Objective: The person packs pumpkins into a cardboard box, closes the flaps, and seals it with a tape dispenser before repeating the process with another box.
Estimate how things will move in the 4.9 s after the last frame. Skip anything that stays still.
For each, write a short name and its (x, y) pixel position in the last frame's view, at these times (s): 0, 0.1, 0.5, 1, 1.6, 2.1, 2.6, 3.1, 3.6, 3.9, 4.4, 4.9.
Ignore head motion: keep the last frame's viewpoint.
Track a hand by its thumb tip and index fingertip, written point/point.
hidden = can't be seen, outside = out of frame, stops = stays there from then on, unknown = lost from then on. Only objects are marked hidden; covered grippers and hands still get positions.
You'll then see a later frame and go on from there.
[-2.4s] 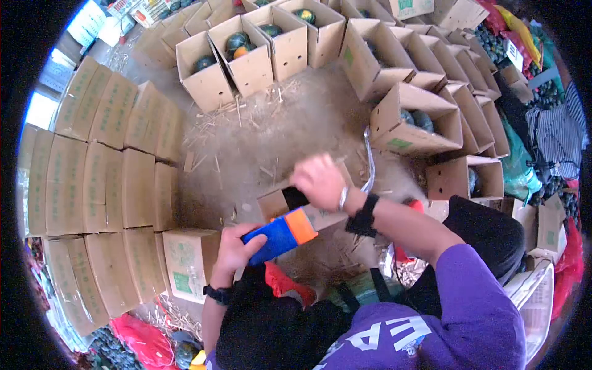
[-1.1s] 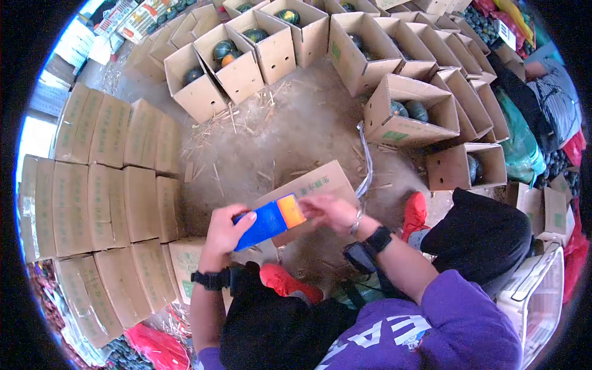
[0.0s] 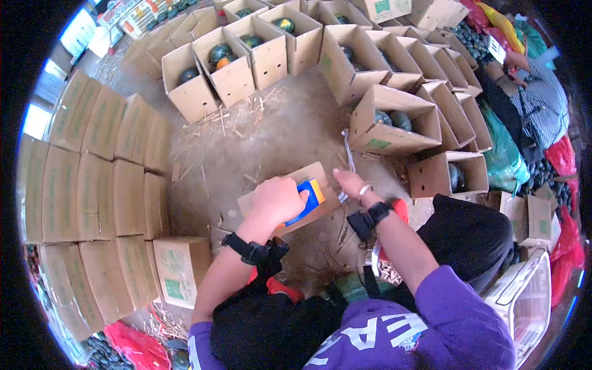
blue and orange tape dispenser: (302, 202) (290, 203) (229, 233) (236, 224) (242, 252) (252, 229) (276, 236) (262, 235) (265, 227) (265, 228) (260, 219) (241, 209)
cardboard box with green print: (291, 199) (288, 206) (278, 205) (284, 202) (276, 204) (279, 190) (279, 167) (292, 173) (292, 173) (292, 173) (300, 180) (297, 177)
left hand: (305, 194)/(288, 195) (293, 195)/(275, 195) (224, 230)/(222, 233) (229, 208)/(234, 219) (226, 245)/(238, 245) (234, 219)/(246, 220) (272, 219)/(274, 222) (252, 229)/(255, 227) (253, 221)/(253, 218) (254, 224)/(255, 223) (252, 217)/(252, 222) (223, 198)/(236, 201)
right hand: (330, 173)/(334, 177) (321, 181)/(325, 188) (328, 175)/(315, 182) (328, 190)/(322, 198) (272, 172)/(273, 166) (288, 232)/(266, 219) (256, 201)/(252, 188) (294, 197)/(285, 204) (290, 199)/(280, 203) (292, 196)/(282, 203) (319, 159)/(317, 163) (323, 156)/(323, 178)

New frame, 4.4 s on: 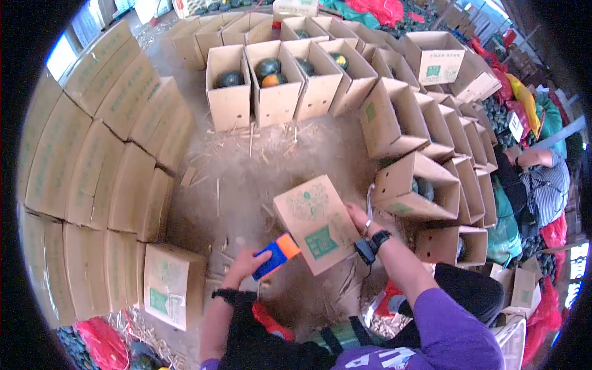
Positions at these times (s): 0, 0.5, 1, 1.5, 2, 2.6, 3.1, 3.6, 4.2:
blue and orange tape dispenser: (275, 257) (260, 245) (263, 258) (305, 285) (267, 268) (207, 265) (142, 352) (177, 339) (225, 316)
cardboard box with green print: (317, 224) (325, 225) (323, 226) (343, 225) (327, 227) (289, 236) (143, 297) stops
left hand: (269, 254)/(264, 257) (243, 228)/(256, 235) (238, 246)/(256, 251) (300, 264)/(305, 270) (270, 249)/(269, 249) (241, 267)/(230, 260) (151, 350)/(141, 344) (199, 331)/(196, 324) (224, 329)/(220, 321)
right hand: (342, 209)/(337, 212) (359, 213)/(350, 233) (306, 240)/(295, 217) (376, 204)/(379, 219) (360, 210)/(360, 195) (334, 209)/(316, 212) (175, 292)/(166, 261) (387, 162)/(400, 154) (410, 186)/(414, 178)

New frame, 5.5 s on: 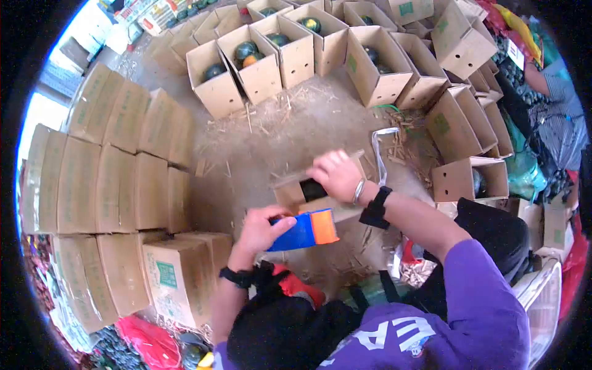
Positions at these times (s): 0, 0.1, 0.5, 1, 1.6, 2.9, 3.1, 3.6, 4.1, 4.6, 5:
blue and orange tape dispenser: (302, 230) (302, 226) (282, 195) (315, 199) (345, 191) (274, 225) (262, 245) (273, 225) (307, 239) (285, 236) (292, 223)
cardboard box with green print: (319, 194) (314, 191) (320, 207) (336, 194) (336, 194) (304, 203) (307, 200) (309, 191) (308, 175) (322, 183) (322, 183)
left hand: (291, 219)/(287, 213) (289, 218)/(285, 214) (259, 181)/(260, 189) (307, 186)/(298, 187) (351, 184)/(329, 185) (261, 207)/(267, 213) (246, 232)/(257, 235) (257, 212)/(268, 214) (308, 229)/(309, 233) (276, 228)/(280, 227) (286, 220)/(284, 222)
right hand: (317, 172)/(315, 161) (318, 140)/(320, 133) (329, 190)/(321, 175) (339, 184)/(328, 189) (371, 171)/(371, 176) (305, 240)/(296, 238) (280, 189)/(283, 183) (317, 240)/(300, 226) (281, 204)/(276, 193) (316, 206)/(306, 215) (356, 156)/(359, 158)

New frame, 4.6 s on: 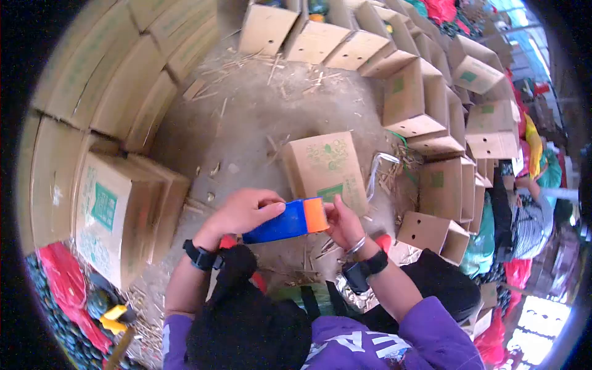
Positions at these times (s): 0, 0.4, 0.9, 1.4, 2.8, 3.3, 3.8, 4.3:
blue and orange tape dispenser: (285, 221) (289, 207) (275, 187) (265, 191) (246, 184) hidden (119, 303) hidden
cardboard box with green print: (327, 176) (327, 176) (333, 179) (346, 181) (314, 203) (123, 213) (73, 229) (73, 229)
cardboard box with green print: (433, 239) (433, 239) (433, 239) (433, 239) (433, 239) (433, 239) (433, 239) (444, 245)
left hand: (283, 210)/(279, 207) (287, 201)/(277, 200) (264, 163)/(271, 176) (247, 166)/(259, 180) (281, 199)/(272, 205) (89, 301)/(48, 277) (86, 284)/(90, 272) (174, 260)/(173, 242)
right hand: (327, 201)/(312, 206) (368, 169)/(367, 171) (363, 181)/(349, 182) (329, 200)/(308, 178) (361, 188)/(352, 180) (237, 152)/(237, 103) (183, 185)/(190, 144) (434, 244)/(435, 246)

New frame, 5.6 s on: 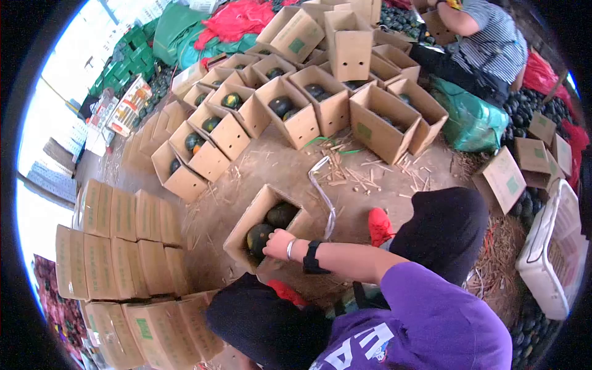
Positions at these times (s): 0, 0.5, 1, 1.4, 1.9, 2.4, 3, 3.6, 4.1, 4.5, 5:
blue and orange tape dispenser: hidden (217, 270) (218, 273) (220, 262) (225, 264) (224, 265) (226, 261) (227, 261) (233, 258) (230, 252) (228, 249)
cardboard box with green print: (268, 229) (270, 227) (270, 227) (268, 227) (280, 233) (281, 233) (286, 233) (286, 234) (287, 235) (286, 234) (280, 233)
white plastic strip: (323, 196) (324, 197) (451, 179) hidden hidden hidden hidden hidden hidden hidden hidden
dark green pumpkin with yellow patch: (261, 240) (261, 240) (261, 240) (261, 240) (261, 240) (261, 240) (265, 244) (270, 246) (274, 243) stops
dark green pumpkin: (282, 216) (282, 216) (282, 216) (282, 216) (288, 223) (273, 226) stops
left hand: (233, 339)/(238, 333) (199, 276)/(207, 269) (208, 280)/(209, 275) (236, 252)/(226, 251) (243, 265)/(236, 257) (240, 263)/(235, 256) (241, 260)/(237, 254) (241, 260)/(238, 254) (236, 258)/(240, 255) (238, 252)/(240, 250) (255, 242)/(248, 239)
right hand: (274, 252)/(274, 250) (331, 207)/(329, 202) (462, 160)/(463, 153) (268, 213)/(266, 207) (289, 229)/(272, 221) (276, 219)/(276, 216) (266, 250)/(267, 229) (266, 244)/(267, 230) (278, 202)/(286, 202) (301, 211)/(306, 199) (268, 255)/(277, 238)

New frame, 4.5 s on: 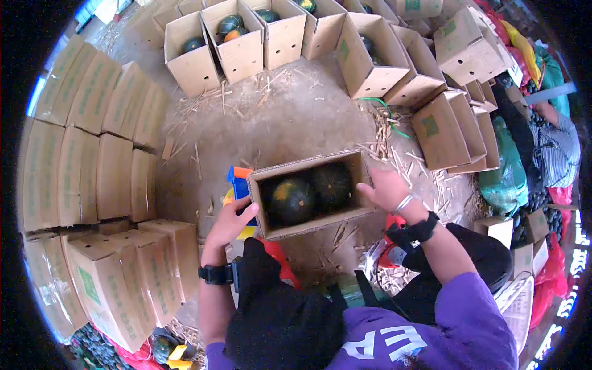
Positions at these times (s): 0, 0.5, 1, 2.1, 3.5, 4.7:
blue and orange tape dispenser: (240, 199) (235, 191) (227, 190) (225, 201) (232, 191) (230, 194)
left hand: (259, 207)/(253, 198) (283, 197)/(266, 184) (286, 207)/(248, 180) (252, 207)/(242, 191) (256, 207)/(252, 189) (258, 206)/(252, 190)
right hand: (363, 186)/(372, 174) (305, 229)/(316, 204) (294, 203)/(292, 192) (289, 217)/(271, 182) (302, 196)/(289, 188) (315, 198)/(315, 193)

